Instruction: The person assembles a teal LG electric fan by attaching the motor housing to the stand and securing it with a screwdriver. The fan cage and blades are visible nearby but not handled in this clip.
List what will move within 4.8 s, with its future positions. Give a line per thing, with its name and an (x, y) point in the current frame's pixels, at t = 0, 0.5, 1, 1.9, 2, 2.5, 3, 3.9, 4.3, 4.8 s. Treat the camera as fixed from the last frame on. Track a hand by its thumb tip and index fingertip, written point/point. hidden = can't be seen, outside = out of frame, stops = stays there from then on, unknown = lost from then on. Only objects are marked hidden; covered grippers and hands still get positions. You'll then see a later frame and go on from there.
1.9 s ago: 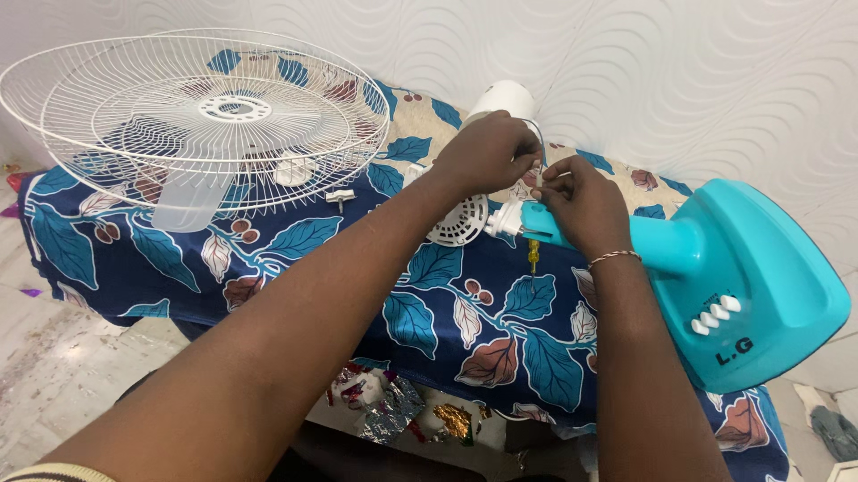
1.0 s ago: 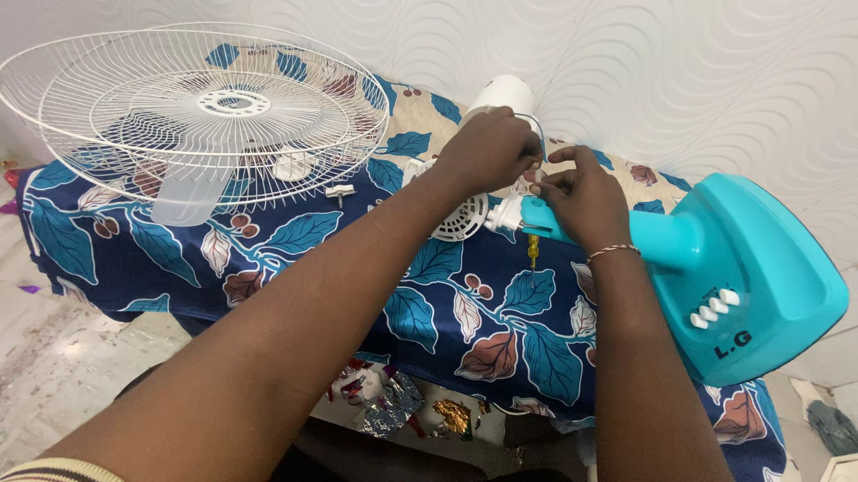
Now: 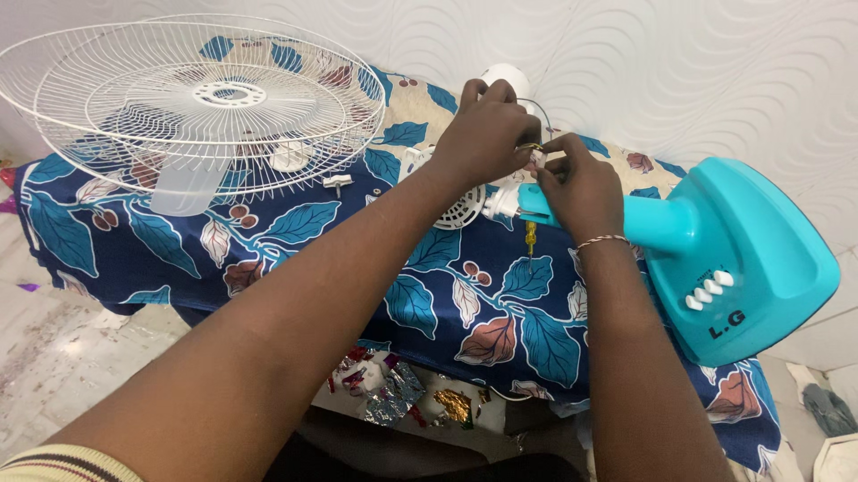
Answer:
bundle of thin fan wires: (538, 149) (538, 149) (533, 156) (525, 160) stops
left hand: (527, 153)/(525, 148) (535, 149)/(536, 147) (525, 165)/(535, 140) (516, 166)/(508, 154) (519, 171)/(516, 159) (515, 170)/(518, 164) (511, 166)/(514, 160) (510, 162)/(507, 157) (510, 158)/(505, 154) (514, 171)/(513, 162)
right hand: (538, 173)/(548, 152) (537, 172)/(549, 160) (528, 178)/(556, 140) stops

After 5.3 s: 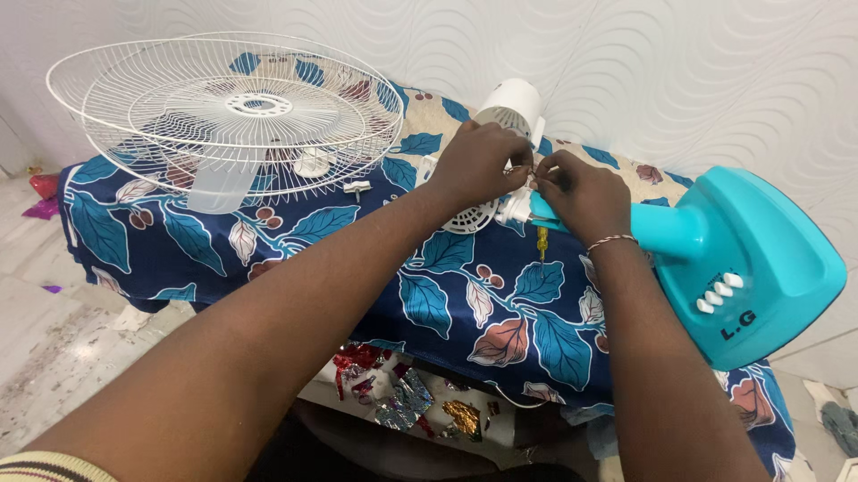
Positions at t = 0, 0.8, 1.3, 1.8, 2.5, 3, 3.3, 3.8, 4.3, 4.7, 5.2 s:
right hand: (536, 181)/(544, 174) (535, 178)/(551, 166) (536, 179)/(549, 159) (534, 183)/(555, 156) (533, 183)/(546, 153) (533, 185)/(551, 163) (533, 188)/(562, 159) (532, 185)/(556, 157) (536, 187)/(559, 166) stops

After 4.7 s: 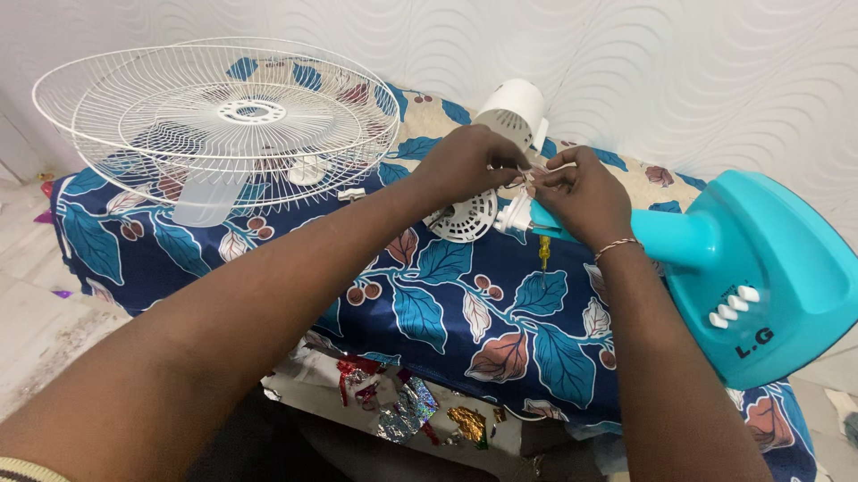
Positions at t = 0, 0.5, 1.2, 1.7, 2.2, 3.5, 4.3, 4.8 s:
left hand: (517, 179)/(521, 167) (509, 176)/(522, 173) (531, 170)/(560, 140) (551, 182)/(568, 159) (519, 167)/(519, 157) (518, 177)/(523, 171) (529, 174)/(530, 166) (528, 179)/(528, 171)
right hand: (533, 191)/(558, 167) (534, 190)/(556, 167) (532, 191)/(557, 170) (533, 187)/(562, 188) (530, 186)/(540, 180) (526, 186)/(546, 170) (540, 190)/(552, 156) (548, 189)/(555, 182)

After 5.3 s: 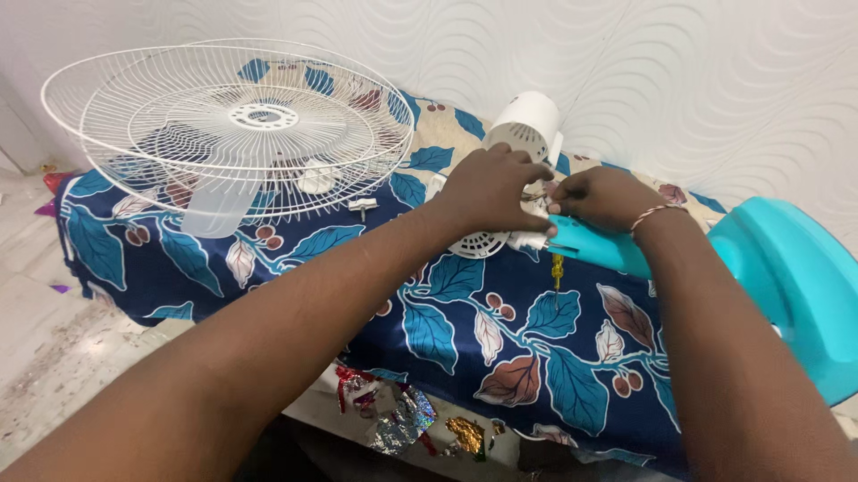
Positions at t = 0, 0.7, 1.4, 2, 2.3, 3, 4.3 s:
teal fan stand with base: (761, 278) (761, 278) (767, 296) (788, 292) (784, 280) (772, 267) (782, 267)
left hand: (549, 239)/(546, 179) (518, 203)/(526, 178) (513, 224)/(516, 165) (545, 206)/(527, 164) (529, 231)/(529, 200) (541, 212)/(543, 200) (513, 203)/(522, 157)
right hand: (555, 210)/(558, 201) (553, 222)/(553, 212) (558, 236)/(577, 223) (562, 265)/(589, 208) (558, 265)/(589, 207) (558, 261)/(570, 186) (572, 208)/(574, 200)

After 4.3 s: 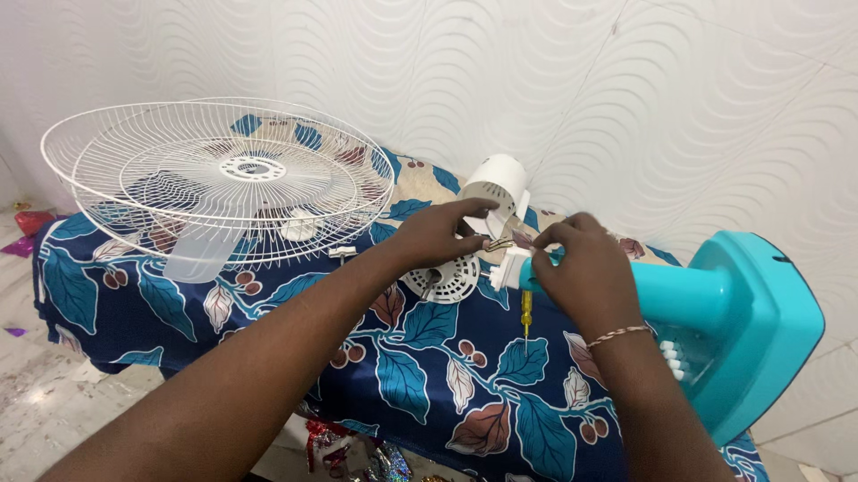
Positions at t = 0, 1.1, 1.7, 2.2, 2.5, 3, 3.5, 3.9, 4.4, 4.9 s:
teal fan stand with base: (717, 308) (717, 308) (717, 308) (717, 308) (705, 310) (696, 319) stops
left hand: (486, 248)/(494, 207) (483, 249)/(499, 210) (483, 247)/(499, 217) (497, 263)/(508, 241) (484, 267)/(502, 244) (490, 265)/(486, 225) (493, 256)/(493, 238) (495, 255)/(499, 243) (490, 245)/(502, 227) (500, 261)/(499, 252)
right hand: (537, 254)/(540, 247) (549, 259)/(550, 248) (541, 239)/(539, 230) (548, 272)/(542, 254) (529, 279)/(533, 257) (516, 289)/(521, 243) (519, 276)/(532, 257) (524, 277)/(536, 262) stops

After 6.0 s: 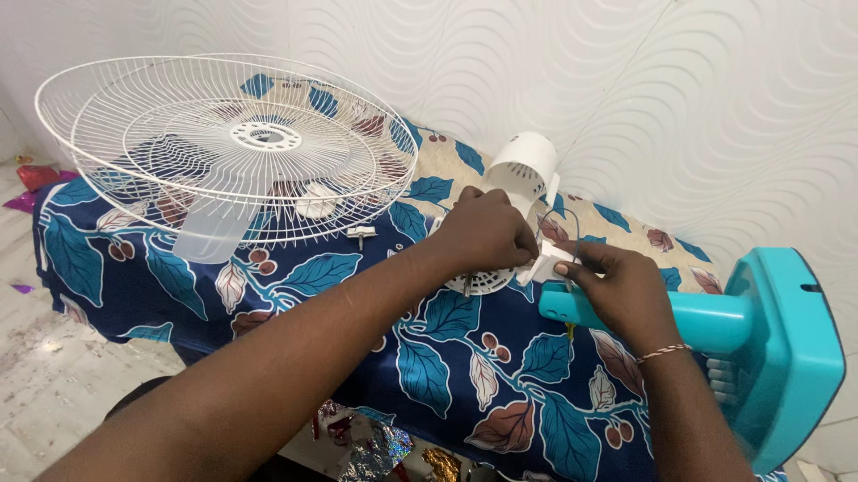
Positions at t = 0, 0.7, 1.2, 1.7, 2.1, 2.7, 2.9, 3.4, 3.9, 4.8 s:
teal fan stand with base: (744, 328) (747, 334) (755, 337) (743, 326) (768, 328) (788, 326) (772, 314) (748, 295) (756, 296) (730, 362)
bundle of thin fan wires: (544, 230) (539, 231) (539, 231) (537, 230) (538, 221) (537, 215) (533, 212) (525, 213) (525, 211) hidden
left hand: (524, 264)/(526, 259) (522, 245)/(522, 242) (528, 273)/(519, 255) (526, 276)/(514, 257) (525, 277)/(531, 231) (517, 282)/(527, 236) (518, 282)/(530, 236) (519, 279)/(531, 233) (523, 280)/(530, 234) (506, 320)/(518, 300)
right hand: (559, 269)/(568, 249) (558, 268)/(570, 248) (555, 296)/(568, 245) (595, 331)/(609, 282) (615, 324)/(630, 286) (632, 316)/(646, 269) (620, 306)/(632, 256) (606, 297)/(614, 250) (606, 293)/(618, 247) (594, 359)/(610, 344)

